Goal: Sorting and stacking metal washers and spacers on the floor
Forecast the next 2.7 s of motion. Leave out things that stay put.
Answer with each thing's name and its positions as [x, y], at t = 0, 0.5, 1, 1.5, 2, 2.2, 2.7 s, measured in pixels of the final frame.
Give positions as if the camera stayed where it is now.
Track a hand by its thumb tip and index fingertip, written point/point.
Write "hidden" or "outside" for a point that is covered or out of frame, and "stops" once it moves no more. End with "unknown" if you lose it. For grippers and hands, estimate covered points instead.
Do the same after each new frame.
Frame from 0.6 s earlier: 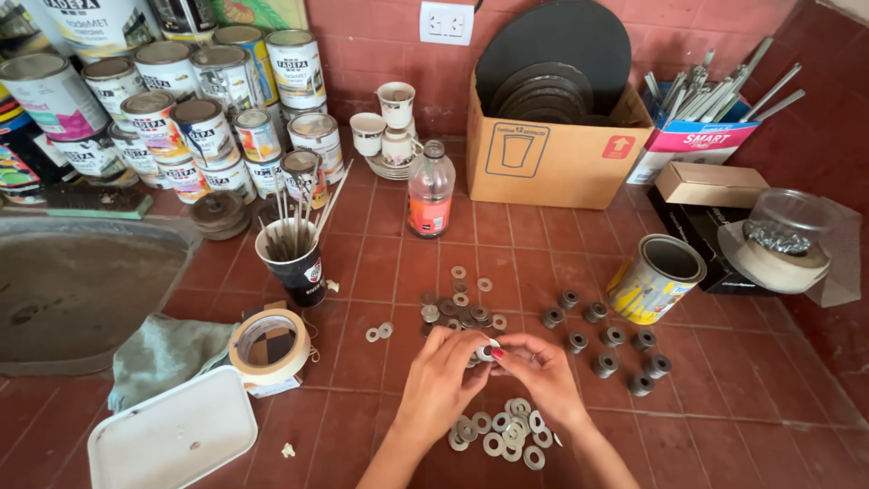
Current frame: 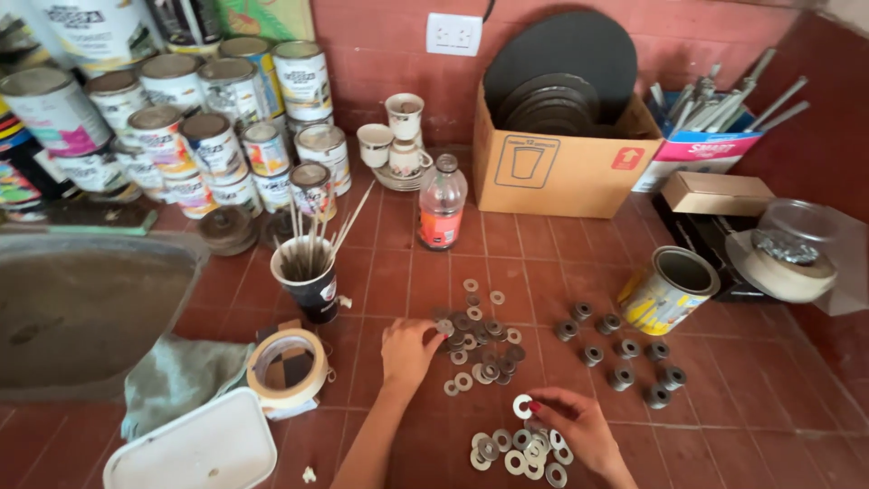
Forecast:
large shiny metal washer: [523, 405] [541, 433] [545, 438] hidden hidden hidden hidden
silver metal washer: [445, 327] [446, 328] [447, 328] [440, 322] [451, 347] [467, 343] [499, 361]
left hand: [443, 336]/[437, 328] [451, 337]/[440, 316] [455, 334]/[441, 311] [446, 334]/[429, 299] [455, 360]/[431, 326] [469, 360]/[453, 328] [471, 407]/[454, 363]
right hand: [536, 408]/[528, 394] [550, 433]/[548, 423] [560, 439]/[556, 425] [540, 422]/[544, 408] [468, 361]/[465, 349] [480, 351]/[477, 347] [511, 367]/[507, 361]

